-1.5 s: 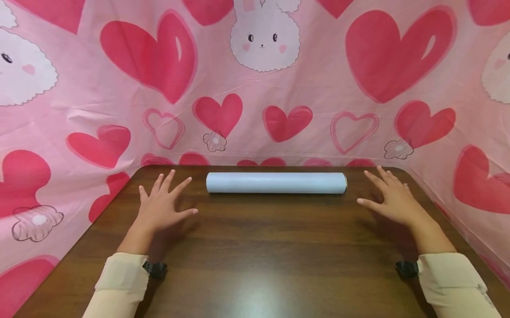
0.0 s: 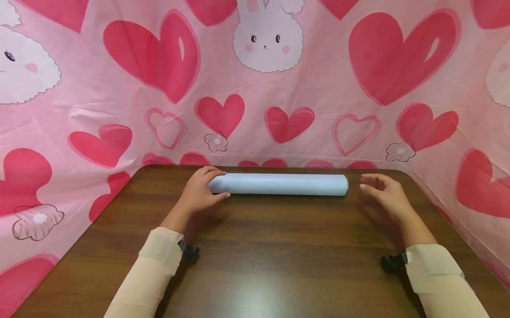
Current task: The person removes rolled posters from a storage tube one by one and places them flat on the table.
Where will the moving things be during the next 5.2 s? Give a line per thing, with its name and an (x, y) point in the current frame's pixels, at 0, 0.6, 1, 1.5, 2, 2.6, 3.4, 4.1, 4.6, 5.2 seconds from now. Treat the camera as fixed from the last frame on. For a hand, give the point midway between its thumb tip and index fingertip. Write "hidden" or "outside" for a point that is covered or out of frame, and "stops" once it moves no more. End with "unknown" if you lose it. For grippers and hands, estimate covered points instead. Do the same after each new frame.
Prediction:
light blue poster tube: (278, 184) (278, 184) (278, 184) (278, 184) (277, 185) (277, 186) (271, 186) (263, 186) stops
left hand: (226, 185) (246, 181) (258, 182) (272, 180) (279, 184) (281, 187) (273, 186) (264, 187) (261, 188) (261, 191)
right hand: (364, 182) (359, 182) (356, 182) (356, 181) (352, 181) (351, 187) (349, 189) (341, 188) (341, 182) (340, 188)

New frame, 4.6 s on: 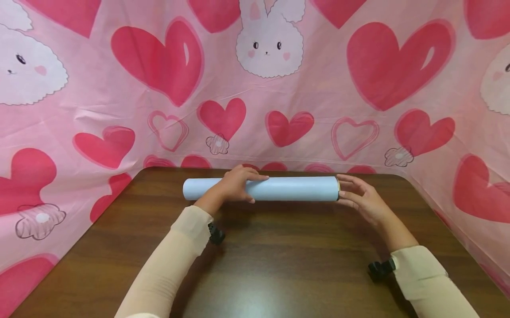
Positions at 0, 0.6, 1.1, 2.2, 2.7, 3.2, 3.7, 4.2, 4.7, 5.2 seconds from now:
light blue poster tube: (261, 189) (263, 192) (262, 192) (241, 188) (237, 187) (232, 188) (232, 190) (233, 193) (233, 191) (235, 188)
gold metal tube cap: (339, 188) (341, 194) (341, 195) (360, 190) (371, 189) (378, 194) (383, 200) (386, 204) stops
left hand: (262, 190) (261, 193) (260, 193) (242, 188) (238, 188) (233, 188) (233, 192) (234, 194) (235, 192) (236, 190)
right hand: (340, 185) (339, 191) (340, 193) (362, 190) (372, 188) (378, 191) (381, 199) (385, 205) (383, 202) (361, 186)

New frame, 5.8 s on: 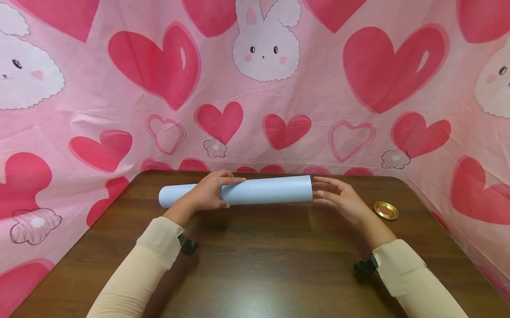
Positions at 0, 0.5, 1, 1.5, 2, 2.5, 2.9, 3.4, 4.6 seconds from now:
light blue poster tube: (236, 193) (238, 194) (241, 194) (240, 195) (239, 197) (229, 197) (224, 197) (217, 197) (216, 193)
racing driver poster with white back: hidden hidden hidden (320, 194) (322, 197) (324, 197) (328, 198) (330, 200) (316, 190)
left hand: (237, 194) (238, 195) (240, 196) (239, 196) (239, 198) (229, 198) (224, 198) (218, 198) (219, 194)
right hand: (317, 186) (312, 189) (314, 191) (317, 188) (321, 191) (338, 192) (349, 193) (357, 194) (326, 194)

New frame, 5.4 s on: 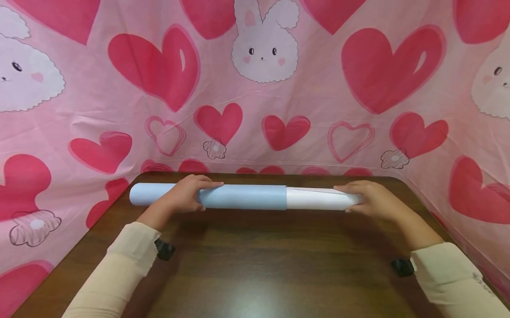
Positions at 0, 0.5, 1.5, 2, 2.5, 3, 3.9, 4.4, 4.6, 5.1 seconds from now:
light blue poster tube: (209, 196) (199, 198) (176, 205) (148, 208) (131, 210) (115, 215) (103, 215) stops
racing driver poster with white back: (323, 198) (326, 200) (330, 205) (336, 194) (327, 194) (319, 196) (313, 200) (308, 201) (307, 201) (294, 199)
left hand: (213, 198) (203, 200) (179, 207) (154, 204) (142, 204) (124, 205) (115, 205) (117, 204) (123, 200) (184, 199)
right hand: (342, 202) (359, 202) (381, 209) (394, 210) (379, 211) (370, 212) (364, 213) (359, 214) (357, 214) (345, 213)

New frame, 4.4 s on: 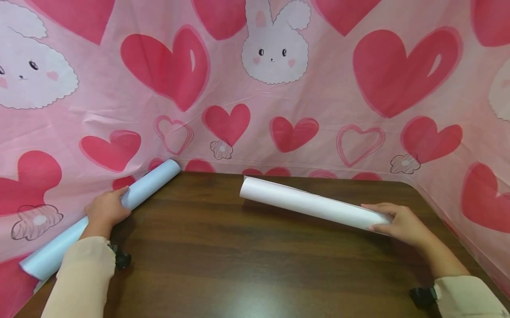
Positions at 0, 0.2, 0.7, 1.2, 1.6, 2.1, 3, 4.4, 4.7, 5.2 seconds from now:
racing driver poster with white back: (316, 205) (314, 205) (300, 202) (282, 194) (263, 193) (262, 186) (281, 212) (291, 227) stops
left hand: (125, 201) (131, 197) (190, 199) (245, 195) (257, 187) (258, 176) (275, 191) (291, 229) (285, 232) (269, 228)
right hand: (368, 220) (366, 220) (353, 218) (332, 213) (311, 217) (294, 213) (292, 194) (314, 212) (322, 213) (336, 215)

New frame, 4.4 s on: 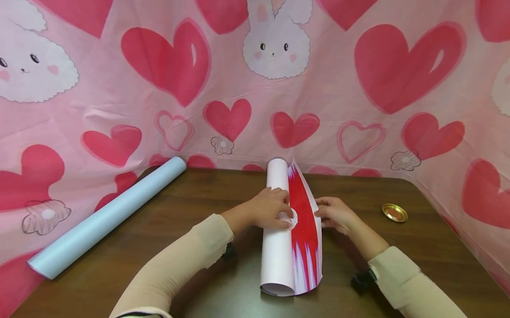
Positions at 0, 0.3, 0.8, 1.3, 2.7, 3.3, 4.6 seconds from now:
racing driver poster with white back: (291, 223) (291, 224) (292, 224) (290, 224) (280, 220) (271, 221) (271, 224)
left hand: (292, 224) (285, 227) (270, 223) (249, 219) (197, 207) (176, 209) (177, 215)
right hand: (314, 208) (322, 209) (336, 211) (352, 212) (375, 214) (372, 221) (372, 228)

